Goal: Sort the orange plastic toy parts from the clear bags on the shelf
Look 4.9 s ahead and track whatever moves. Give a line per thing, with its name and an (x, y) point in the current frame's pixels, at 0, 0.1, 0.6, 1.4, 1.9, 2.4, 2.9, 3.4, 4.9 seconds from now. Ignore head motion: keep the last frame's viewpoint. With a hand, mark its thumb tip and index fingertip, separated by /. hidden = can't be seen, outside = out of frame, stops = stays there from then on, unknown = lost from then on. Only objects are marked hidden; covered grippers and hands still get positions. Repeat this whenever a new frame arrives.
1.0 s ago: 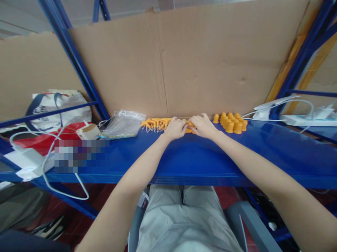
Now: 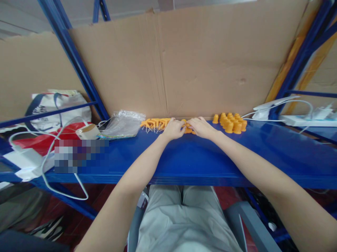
orange T-handle corkscrew: (185, 124) (185, 124) (185, 124) (185, 125) (186, 125) (186, 125) (178, 125) (180, 126) (177, 120)
orange plastic cone cap: (189, 125) (189, 124) (190, 124) (190, 125) (191, 125) (193, 123) (208, 119) (216, 121) (217, 120)
left hand: (184, 127)/(184, 128) (184, 127)/(184, 127) (185, 126)/(184, 127) (185, 129)/(184, 130) (185, 128)/(184, 129) (187, 127)/(184, 129) (179, 125)/(178, 127) (181, 126)/(179, 128) (178, 123)/(181, 121)
right hand: (189, 126)/(186, 125) (189, 126)/(186, 124) (190, 124)/(187, 123) (192, 127)/(189, 126) (193, 125)/(191, 124) (194, 124)/(191, 122) (210, 120)/(209, 117) (218, 123)/(217, 118) unknown

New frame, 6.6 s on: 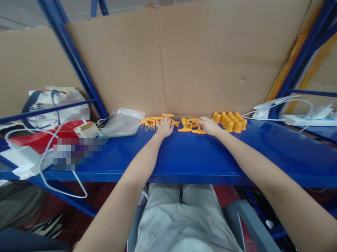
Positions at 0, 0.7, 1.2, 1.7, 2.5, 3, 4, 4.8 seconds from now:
orange T-handle corkscrew: (199, 131) (189, 123) (186, 123) (185, 124) (180, 125) (177, 122) (173, 115) (170, 117)
orange plastic cone cap: (199, 122) (196, 122) (192, 123) (191, 123) (199, 121) (221, 120) (228, 126) (229, 126)
left hand: (172, 124)/(172, 120) (187, 124)/(189, 119) (184, 124)/(186, 123) (183, 126)/(183, 127) (181, 125)/(181, 127) (175, 123)/(179, 122) (171, 120)/(177, 120) (180, 129)/(178, 121)
right hand: (201, 124)/(197, 125) (198, 123)/(195, 124) (190, 124)/(189, 124) (192, 125)/(190, 123) (200, 121)/(196, 119) (217, 119)/(221, 119) (221, 120)/(220, 120) (189, 131)/(184, 127)

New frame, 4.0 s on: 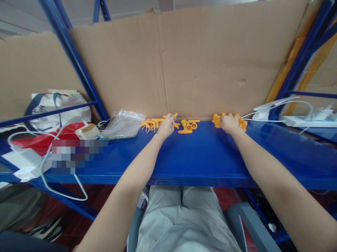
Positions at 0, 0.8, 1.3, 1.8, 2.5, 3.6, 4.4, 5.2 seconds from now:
orange corkscrew with cone cap: (185, 128) (185, 128) (185, 128) (186, 124) (183, 121) (188, 124) stops
left hand: (171, 122)/(177, 121) (180, 131)/(178, 122) (173, 127)/(177, 124) (176, 131)/(179, 132) (182, 122)/(182, 125) (184, 126)/(184, 128) (184, 128)/(184, 129) (184, 129)/(186, 129)
right hand: (222, 121)/(220, 121) (189, 133)/(184, 128) (189, 133)/(188, 133) (190, 130)/(188, 129) (186, 130)/(183, 129) (191, 125)/(187, 122) (190, 128)/(185, 125) (189, 129)/(186, 127)

